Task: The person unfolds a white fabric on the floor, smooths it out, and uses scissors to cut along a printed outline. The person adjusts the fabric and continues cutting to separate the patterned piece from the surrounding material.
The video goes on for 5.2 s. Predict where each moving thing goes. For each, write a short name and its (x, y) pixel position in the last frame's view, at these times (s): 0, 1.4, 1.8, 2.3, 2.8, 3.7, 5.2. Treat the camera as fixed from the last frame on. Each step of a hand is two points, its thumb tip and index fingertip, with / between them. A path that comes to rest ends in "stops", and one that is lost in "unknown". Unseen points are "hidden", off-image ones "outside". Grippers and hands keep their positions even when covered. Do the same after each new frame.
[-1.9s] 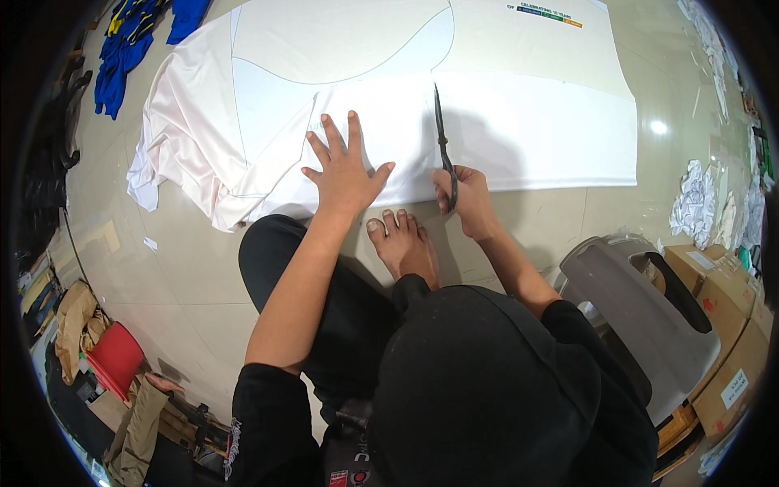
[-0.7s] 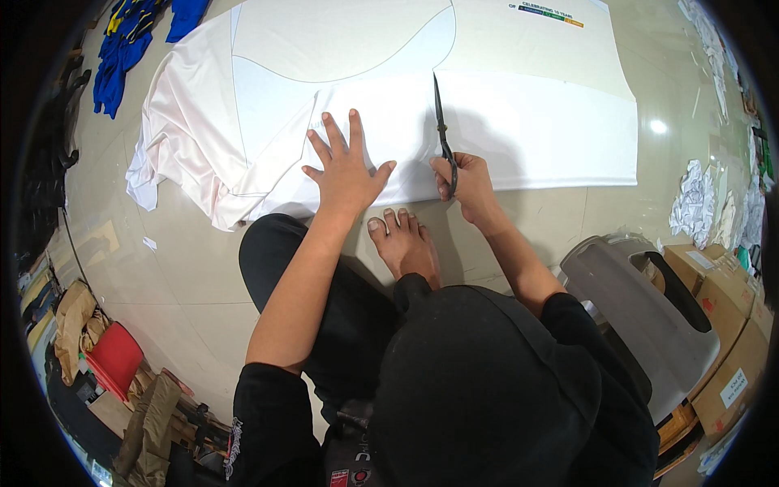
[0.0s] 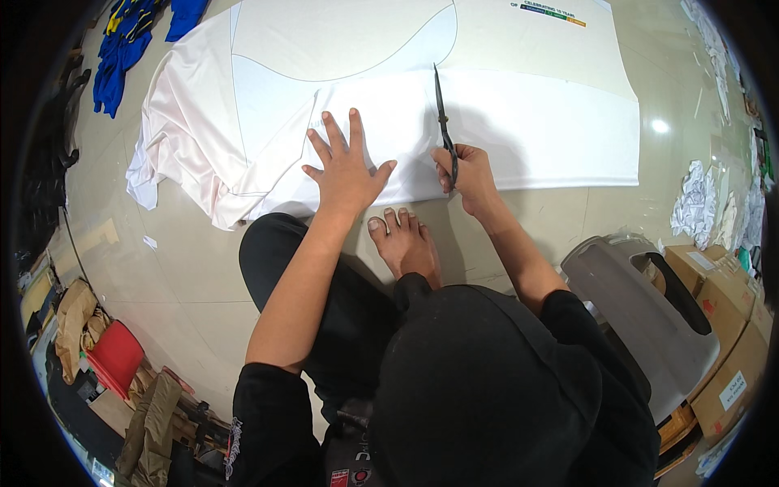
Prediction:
black scissors: (444, 130) (562, 144) (593, 160) (492, 186) (462, 201) (455, 178) (454, 175)
white printed fabric: hidden (393, 89) (420, 103) (415, 95) (427, 100) (423, 96) hidden
right hand: (435, 152)/(441, 164) (543, 160)/(577, 155) (577, 176)/(602, 170) (476, 208)/(479, 219) (448, 225)/(450, 239) (435, 192)/(433, 206) (433, 190)/(431, 200)

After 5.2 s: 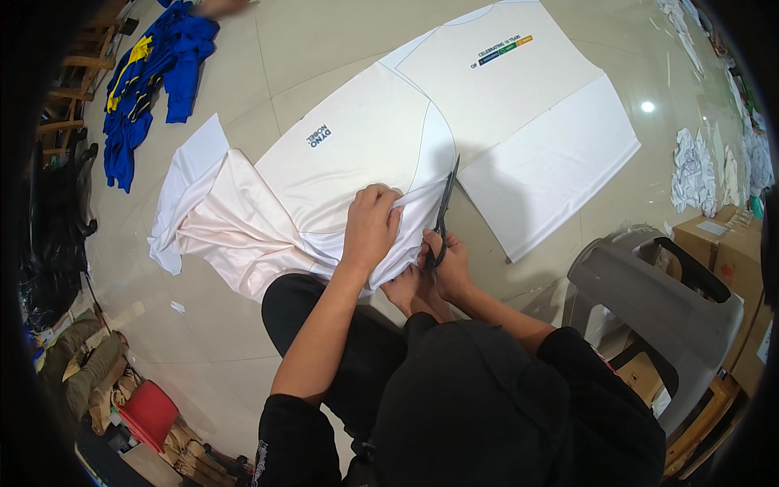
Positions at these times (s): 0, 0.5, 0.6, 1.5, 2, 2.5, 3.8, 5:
black scissors: (443, 214) (444, 213) (445, 214) (449, 215) (454, 213) (457, 203) (463, 201) (468, 185)
right hand: (426, 232)/(427, 242) (429, 232)/(431, 242) (430, 233)/(432, 243) (435, 236)/(438, 245) (442, 233)/(445, 245) (446, 223)/(448, 233) (456, 226)/(459, 233) (467, 212)/(472, 220)

